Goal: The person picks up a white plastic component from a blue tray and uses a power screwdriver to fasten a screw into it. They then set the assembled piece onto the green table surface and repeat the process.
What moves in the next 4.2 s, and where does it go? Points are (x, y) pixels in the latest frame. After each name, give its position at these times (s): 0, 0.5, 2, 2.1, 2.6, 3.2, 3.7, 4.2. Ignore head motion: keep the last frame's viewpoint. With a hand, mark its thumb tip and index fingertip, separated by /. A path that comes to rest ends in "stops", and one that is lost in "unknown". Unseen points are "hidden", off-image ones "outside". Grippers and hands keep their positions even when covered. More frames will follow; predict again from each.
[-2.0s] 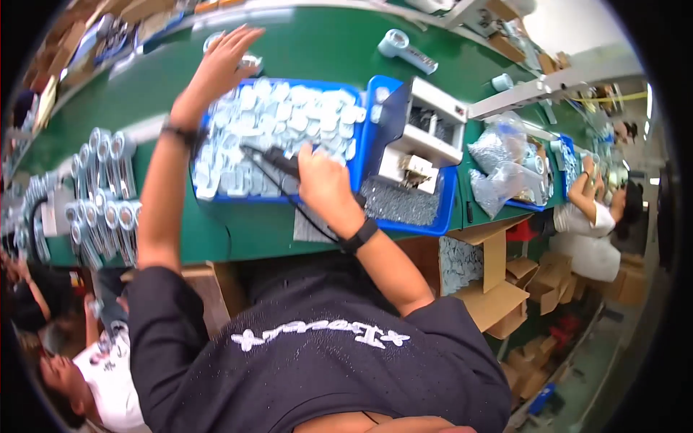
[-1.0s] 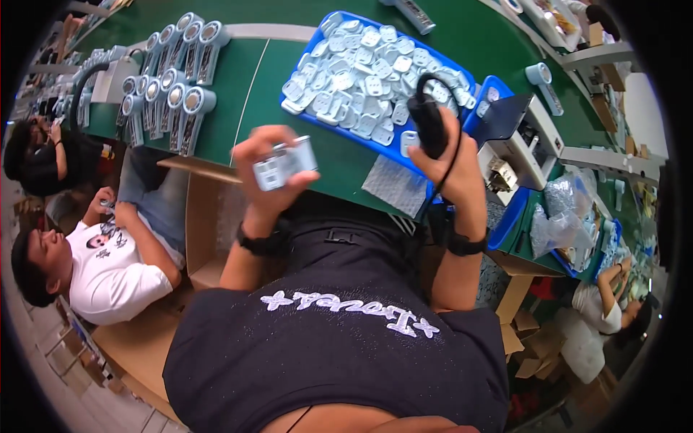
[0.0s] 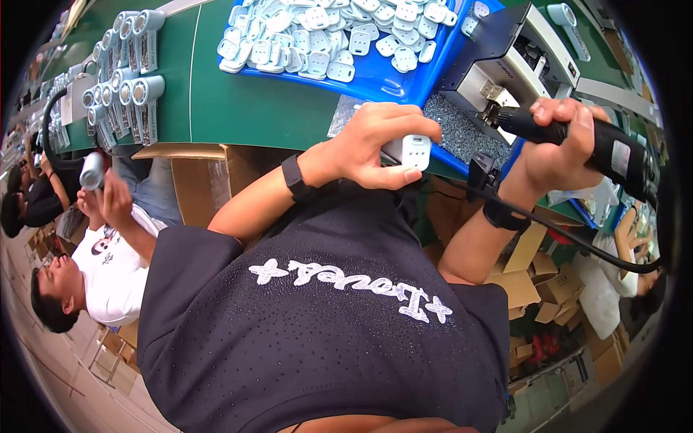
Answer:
black electric screwdriver: (579, 139) (530, 257) (527, 231) (576, 195) (538, 253) (504, 253) (501, 250) (520, 232)
light blue handheld fan body: (394, 148) (403, 152) (403, 148) (402, 147) (402, 143) (401, 144) (401, 145) outside
left hand: (416, 174)/(435, 133) (421, 176)/(447, 140) (418, 180)/(434, 127) stops
right hand: (581, 113)/(586, 97) (548, 368)/(604, 283) (565, 303)/(590, 229) (610, 208)/(608, 169) (576, 348)/(609, 277) (518, 364)/(569, 286) (515, 345)/(556, 270) (526, 242)/(544, 209)

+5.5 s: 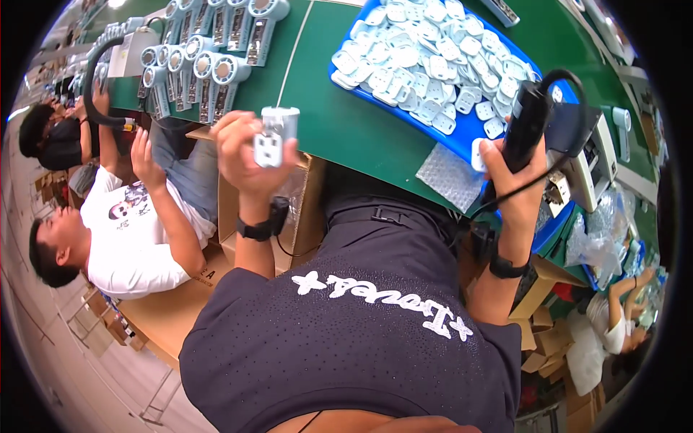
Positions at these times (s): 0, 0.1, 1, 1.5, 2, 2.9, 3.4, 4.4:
black electric screwdriver: (523, 132) (530, 156) (588, 210) (582, 206) (550, 281) (579, 253) (547, 287) (541, 290)
light blue handheld fan body: (274, 134) (326, 160) (452, 195) (454, 193) (459, 199) stops
small white plastic end cap: (481, 155) (476, 178) (468, 201) (471, 198) (476, 204) stops
left hand: (295, 131)/(253, 122) (374, 157)/(314, 134) (464, 227)/(477, 190) (465, 225)/(479, 185) stops
right hand: (491, 144)/(513, 120) (482, 165)/(505, 137) (590, 187)/(604, 188) (596, 191)/(605, 182) (563, 347)/(602, 291) (595, 259)/(606, 229) (552, 354)/(591, 301) (551, 350)/(592, 297)

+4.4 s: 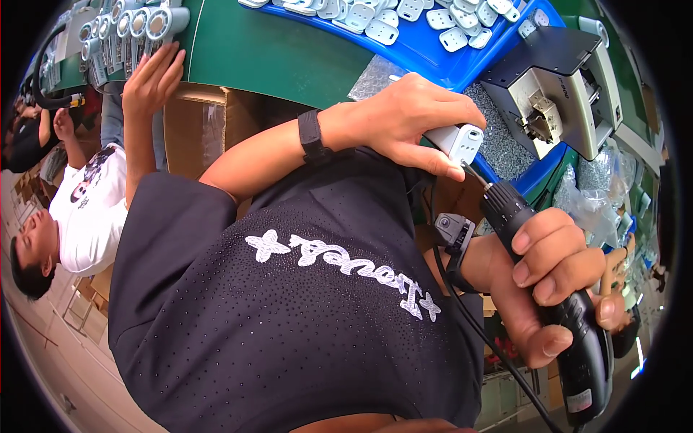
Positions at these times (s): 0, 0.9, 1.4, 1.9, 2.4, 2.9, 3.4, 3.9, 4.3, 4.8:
black electric screwdriver: (552, 287) (497, 28) (488, 22) (513, 88) (514, 172) (597, 257) (600, 243) (545, 317) (551, 285) (581, 283)
light blue handheld fan body: (444, 137) outside hidden hidden hidden hidden hidden hidden hidden hidden
light blue handheld fan body: (162, 29) (153, 34) (150, 36) (166, 47) (438, 147) (438, 156) (444, 156) (445, 159) (445, 166) (445, 165)
small white plastic end cap: hidden hidden hidden (453, 89) (453, 168) (458, 165) (463, 165) (463, 168) stops
right hand: (553, 369)/(613, 314) (481, 48)/(518, 54) (476, 50)/(504, 40) (455, 86)/(485, 53) (447, 165)/(485, 131) (604, 265)/(616, 227) (616, 278)/(627, 226) (537, 405)/(595, 336) (545, 387)/(595, 308) (585, 352)/(615, 284)

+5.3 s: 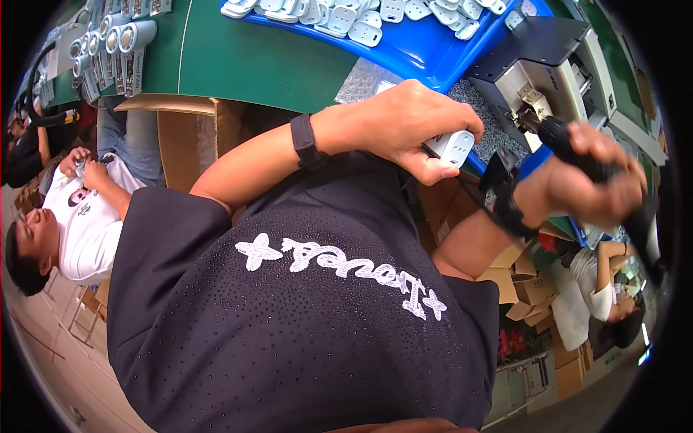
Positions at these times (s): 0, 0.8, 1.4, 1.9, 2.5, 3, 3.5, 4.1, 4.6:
black electric screwdriver: (606, 179) (608, 220) (585, 259) (581, 258) (578, 247) (579, 123) outside (531, 82) (530, 152)
light blue handheld fan body: (439, 143) (439, 142) (439, 145) (440, 143) (436, 149) outside hidden hidden hidden
light blue handheld fan body: hidden hidden (152, 51) (152, 51) (152, 51) (152, 51) (152, 51) (239, 66) (434, 148)
small white plastic end cap: hidden hidden hidden hidden hidden hidden hidden (451, 108) (451, 156)
left hand: (445, 171)/(469, 137) (447, 172)/(470, 137) (451, 172)/(473, 136) (451, 173)/(471, 138) (462, 170)/(478, 135) outside unknown
right hand: (640, 192)/(626, 143) (631, 261)/(631, 183) (605, 367)/(645, 265) (590, 378)/(641, 267) (586, 373)/(636, 256) (547, 83)/(562, 66) (417, 10)/outside (453, 96)/(502, 0) (487, 145)/(532, 116)

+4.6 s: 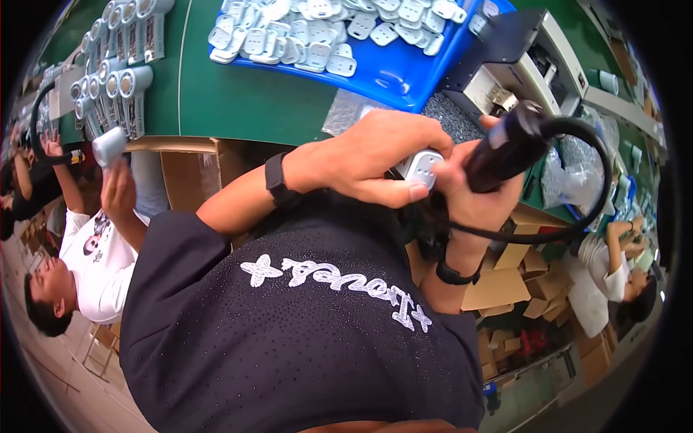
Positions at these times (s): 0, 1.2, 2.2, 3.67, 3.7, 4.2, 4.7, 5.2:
black electric screwdriver: (500, 152) (521, 257) (538, 228) (364, 45) (377, 42) (485, 146) (589, 211) (525, 264)
light blue handheld fan body: (406, 166) (410, 157) (409, 156) outside outside hidden hidden hidden
light blue handheld fan body: hidden (154, 107) (154, 107) (155, 110) (156, 109) (369, 125) (394, 148) (399, 152)
small white plastic end cap: hidden hidden hidden (348, 70) (351, 73) (401, 148) (416, 154) (418, 157)
left hand: (422, 198)/(447, 149) (429, 192)/(447, 139) (430, 190)/(445, 144) (168, 121)/(143, 120) (170, 126)/(144, 125) (361, 149)/(380, 101) (409, 178)/(422, 137) (408, 180)/(419, 140)
right hand: (453, 155)/(500, 115) (541, 318)/(586, 276) (564, 322)/(602, 274) (359, 77)/(360, 35) (361, 78)/(363, 34) (410, 158)/(435, 88) (603, 207)/(621, 184) (558, 359)/(605, 278)

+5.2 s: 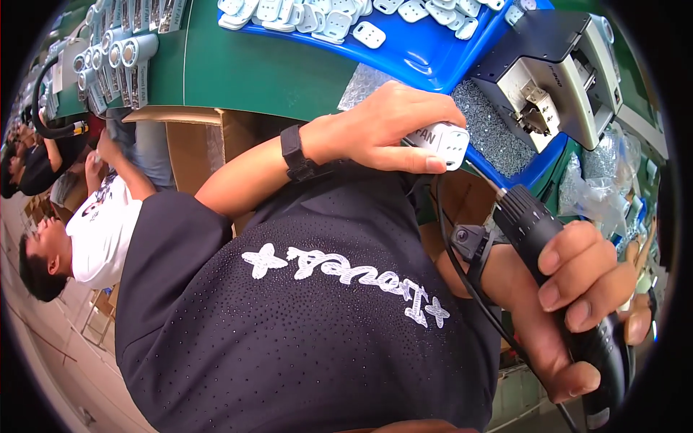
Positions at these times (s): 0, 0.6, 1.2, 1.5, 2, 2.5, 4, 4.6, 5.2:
black electric screwdriver: (563, 292) (569, 288) (611, 171) (588, 265) (572, 252) (615, 217) (501, 144) (615, 183) (553, 303)
light blue handheld fan body: (429, 139) (431, 140) (434, 142) (438, 141) (432, 143) (461, 38) hidden hidden hidden
light blue handheld fan body: hidden hidden hidden hidden (127, 65) (127, 65) (441, 128) (422, 157) (431, 173)
small white plastic end cap: hidden hidden hidden hidden hidden hidden (446, 150) (441, 162) (454, 178)
right hand: (574, 397)/(635, 325) (575, 384)/(632, 300) (629, 157)/(631, 138) (612, 350)/(645, 272) (595, 370)/(645, 270) (642, 245)/(644, 161) (442, 149)/(483, 110) (628, 169)/(623, 140) (538, 408)/(609, 319)

